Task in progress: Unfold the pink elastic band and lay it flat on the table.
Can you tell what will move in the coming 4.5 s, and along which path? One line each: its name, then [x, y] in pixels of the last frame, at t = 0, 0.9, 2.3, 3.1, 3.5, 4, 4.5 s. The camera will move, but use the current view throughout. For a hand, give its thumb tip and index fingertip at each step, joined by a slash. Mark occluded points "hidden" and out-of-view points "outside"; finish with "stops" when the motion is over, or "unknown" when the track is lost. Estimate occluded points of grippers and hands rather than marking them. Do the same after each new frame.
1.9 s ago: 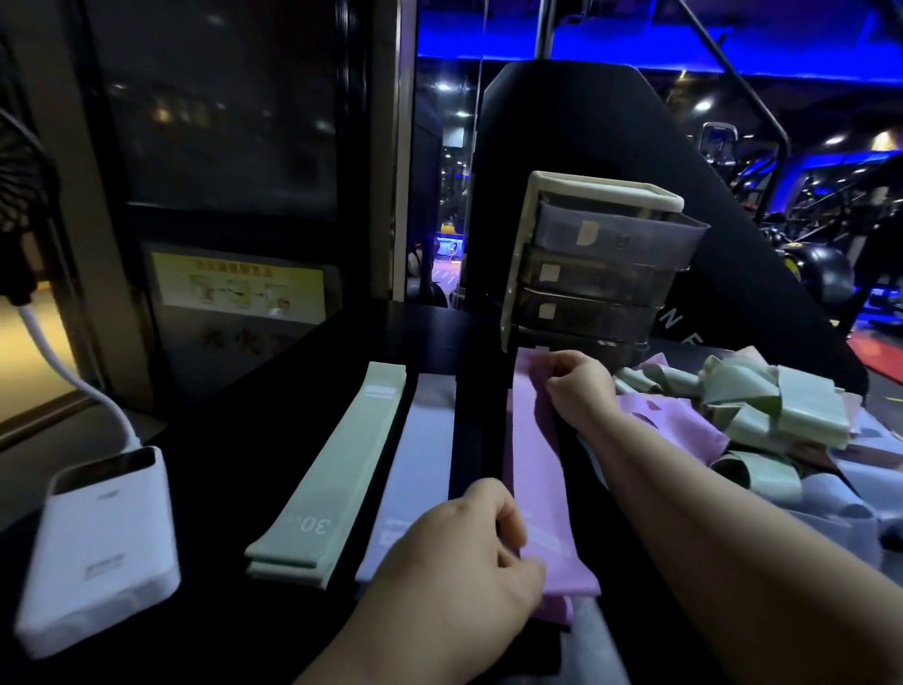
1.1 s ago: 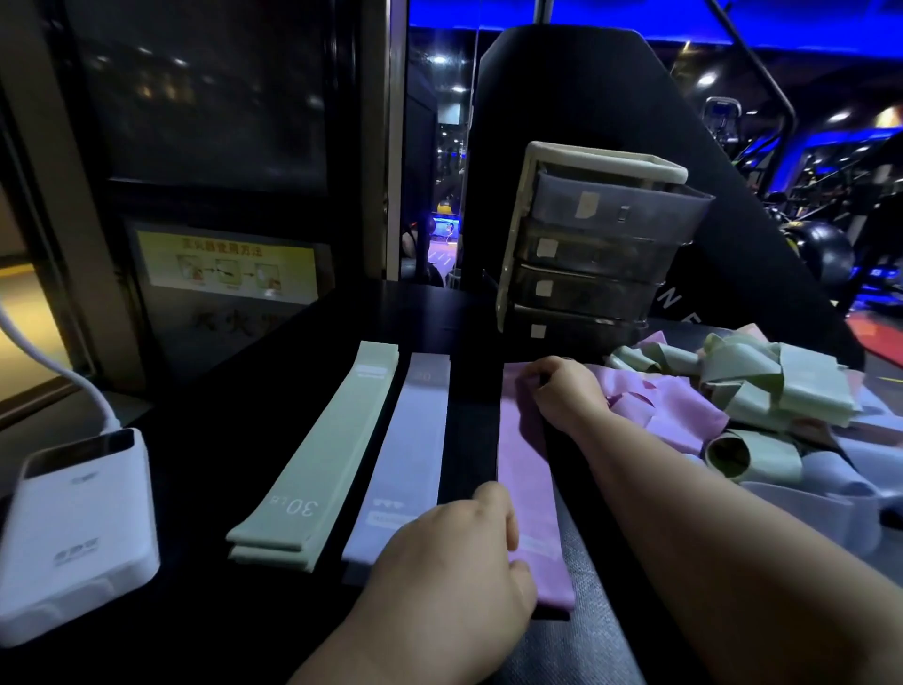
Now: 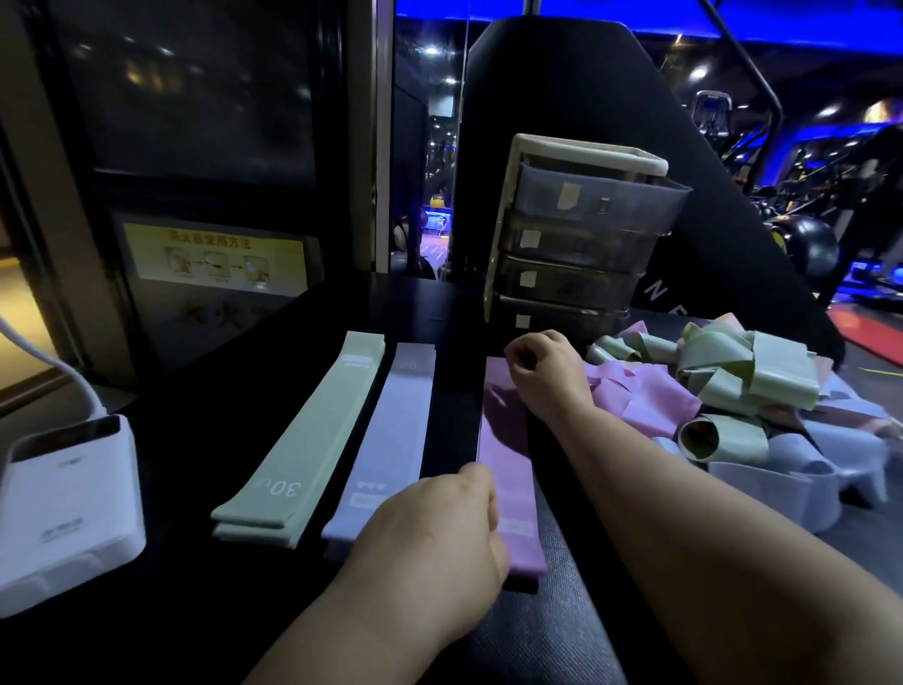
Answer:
pink elastic band: [657, 400] [666, 399] [685, 380] [670, 377] [666, 372] [705, 365] [695, 393]
left hand: [494, 509]/[491, 506] [615, 407]/[603, 407] [668, 379]/[658, 357] [622, 319]/[629, 321] [603, 327]/[612, 336] [646, 371]/[610, 361] [682, 390]/[645, 354]
right hand: [517, 359]/[506, 356] [666, 367]/[656, 361] [661, 325]/[665, 323] [665, 380]/[627, 370] [714, 334]/[683, 349] [689, 326]/[708, 352] [681, 344]/[652, 374]

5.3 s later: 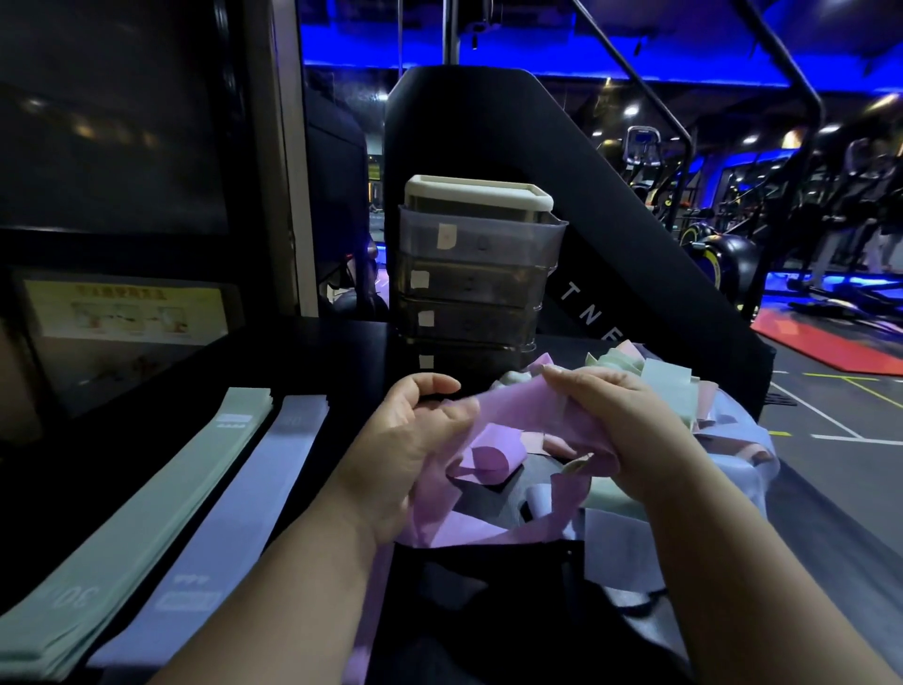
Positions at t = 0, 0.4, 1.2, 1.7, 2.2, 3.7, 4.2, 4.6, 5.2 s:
pink elastic band: [515, 412] [521, 416] [487, 489] [519, 470] [573, 404] [570, 410] [587, 408] [560, 390] [528, 380]
left hand: [495, 420]/[467, 386] [482, 440]/[466, 412] [464, 394]/[492, 393] [479, 408]/[492, 411] [478, 453]/[482, 446] [488, 437]/[478, 432] [464, 485]/[479, 440] [422, 395]/[432, 407] [386, 385]/[409, 377]
right hand: [545, 369]/[554, 413] [550, 372]/[548, 408] [495, 456]/[469, 404] [551, 435]/[520, 377] [628, 341]/[632, 303] [702, 337]/[697, 333] [721, 345]/[716, 342] [720, 339]/[713, 342] [634, 352]/[639, 354]

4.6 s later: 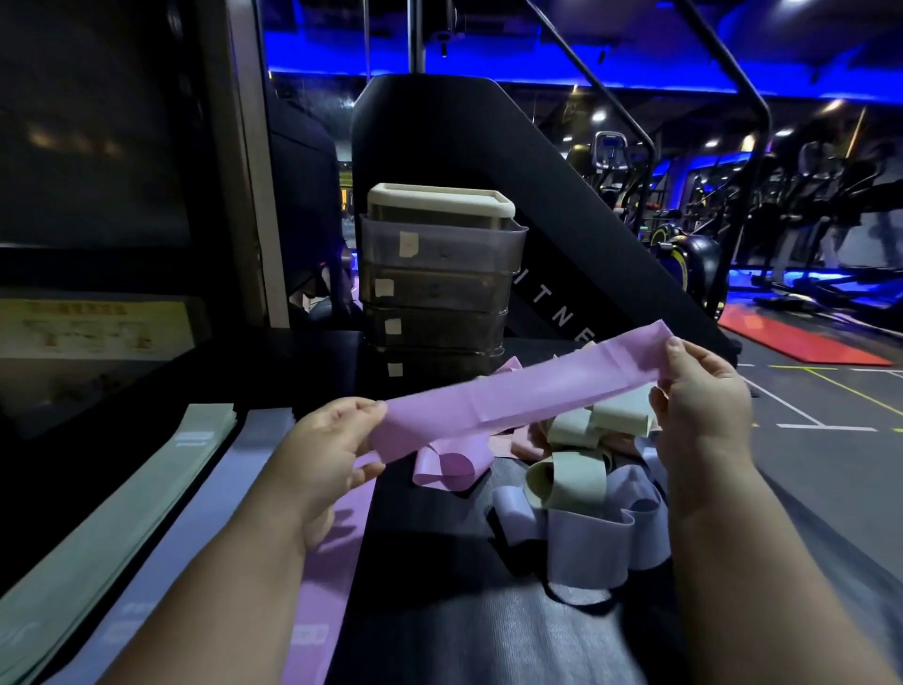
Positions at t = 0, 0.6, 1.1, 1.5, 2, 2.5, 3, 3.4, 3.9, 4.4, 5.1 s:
pink elastic band: [519, 394] [487, 385] [462, 402] [472, 399] [495, 416] [522, 428] [477, 407] [421, 446] [387, 463] [364, 482] [350, 484]
left hand: [382, 405]/[392, 416] [346, 396]/[368, 387] [338, 386]/[360, 379] [357, 392]/[368, 396] [404, 421]/[378, 439] [451, 467]/[407, 478] [396, 483]/[365, 384] [280, 496]/[269, 488] [230, 514]/[230, 484] [200, 547]/[204, 498] [211, 575]/[190, 567]
right hand: [670, 338]/[663, 342] [589, 354]/[595, 355] [561, 381]/[572, 383] [578, 365]/[576, 374] [613, 349]/[605, 359] [641, 345]/[628, 359] [626, 371]/[614, 356] [583, 401]/[550, 398] [531, 405]/[529, 400] [509, 404]/[502, 392] [472, 359]/[448, 351]

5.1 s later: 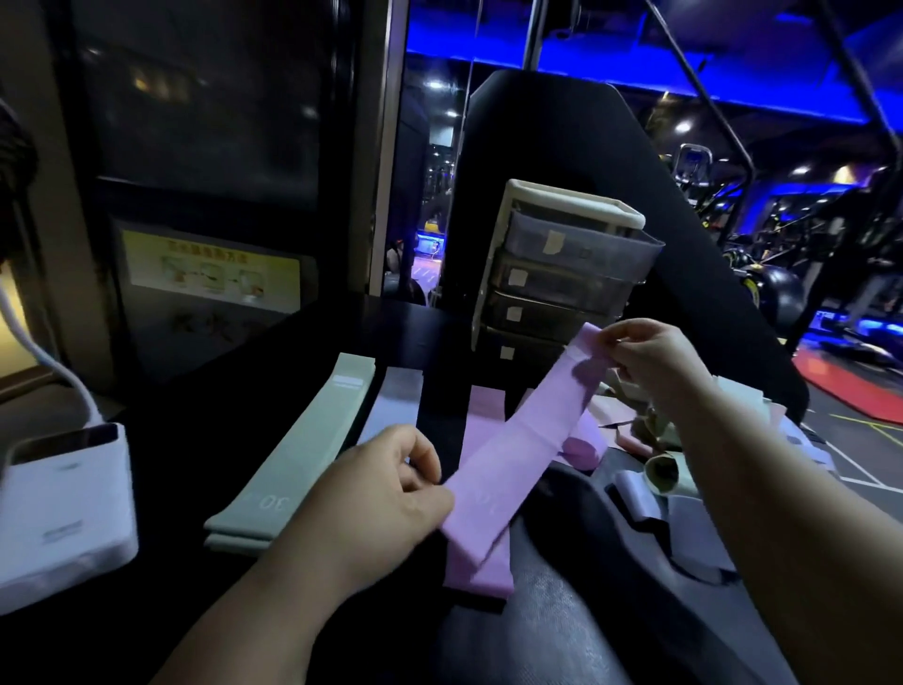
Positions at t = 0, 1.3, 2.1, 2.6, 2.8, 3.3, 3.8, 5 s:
pink elastic band: [528, 441] [484, 478] [499, 519] stops
pink elastic band: [581, 443] [581, 443] [581, 443] [581, 443] [595, 429] [635, 411] [676, 420] [646, 422]
left hand: [442, 487]/[433, 478] [465, 526]/[457, 519] [465, 517]/[456, 515] [545, 457]/[530, 454] [554, 428]/[540, 421] [575, 394]/[549, 356] [595, 387]/[593, 397] [555, 415]/[580, 374]
right hand: [612, 355]/[596, 345] [494, 398]/[485, 390] [539, 379]/[533, 368] [568, 431]/[584, 410] [566, 437]/[586, 407] [587, 404]/[583, 383] [601, 397]/[603, 382] [608, 393]/[601, 381]

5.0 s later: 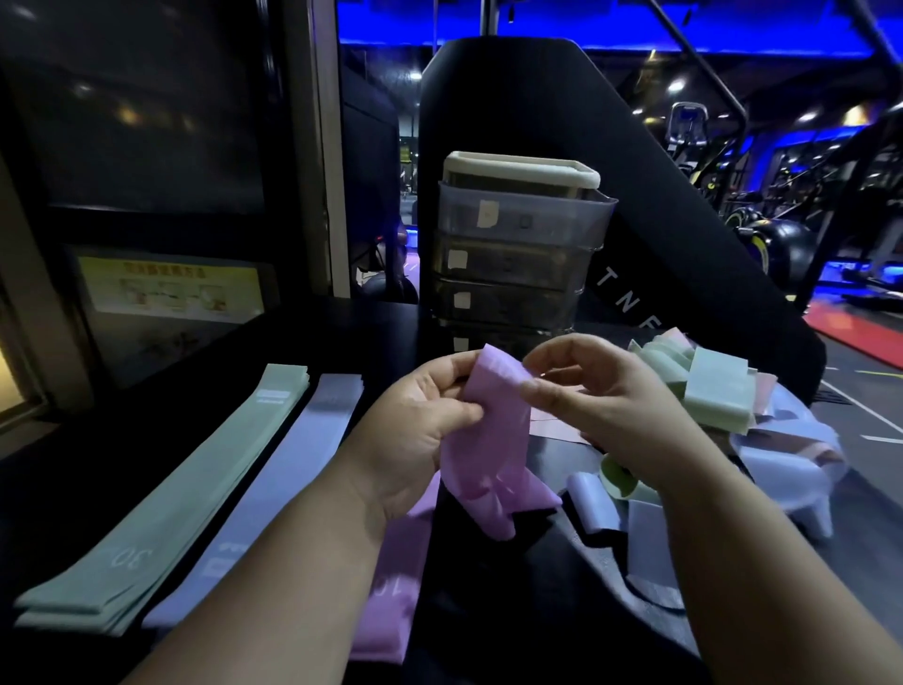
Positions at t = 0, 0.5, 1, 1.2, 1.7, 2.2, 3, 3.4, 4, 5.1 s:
pink elastic band: [491, 438] [500, 443] [532, 395] [554, 399] [557, 411] [559, 400] [609, 390] [610, 400] [615, 392] [590, 408]
left hand: [477, 417]/[504, 366] [481, 416]/[506, 371] [529, 432]/[528, 423] [512, 445]/[530, 415] [497, 397]/[506, 424] [520, 423]/[509, 418] [490, 431]/[493, 417] [487, 396]/[509, 411] [471, 429]/[513, 413] [432, 462]/[462, 463]
right hand: [520, 388]/[521, 372] [522, 373]/[518, 382] [565, 326]/[566, 330] [625, 314]/[619, 317] [670, 323]/[663, 324] [658, 331]/[656, 331] [720, 343]/[734, 318] [739, 352]/[764, 324] [750, 361]/[752, 334] [720, 340]/[720, 321]

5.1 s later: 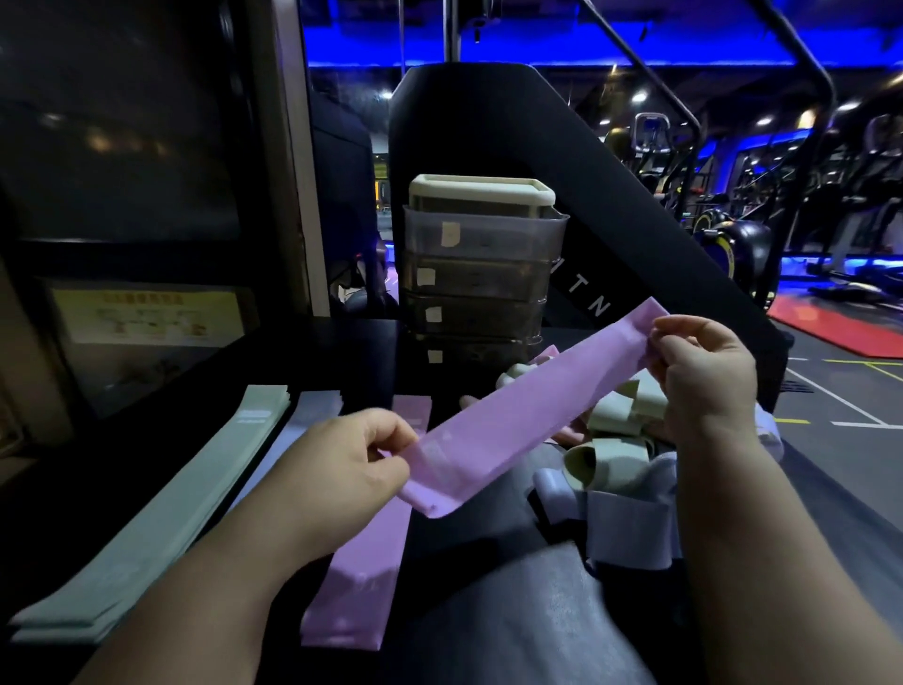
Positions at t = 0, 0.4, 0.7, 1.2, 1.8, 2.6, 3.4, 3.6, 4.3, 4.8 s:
pink elastic band: [529, 408] [425, 473] [391, 471] [347, 488] [342, 503] [347, 518] [349, 517] [367, 493] stops
left hand: [396, 467]/[424, 467] [324, 563]/[346, 554] [308, 565]/[331, 535] [322, 567]/[316, 545] [333, 570]/[317, 561] [331, 584]/[321, 552] [323, 566]/[322, 557] [333, 553]/[323, 554] [429, 520]/[413, 524] [604, 477]/[584, 453]
right hand: [658, 341]/[654, 324] [564, 351]/[550, 340] [534, 363]/[515, 324] [458, 363]/[457, 329] [430, 403]/[410, 388] [417, 404]/[406, 402] [417, 409]/[412, 402] [416, 401]/[413, 397] [503, 395]/[508, 403] [644, 406]/[646, 405]

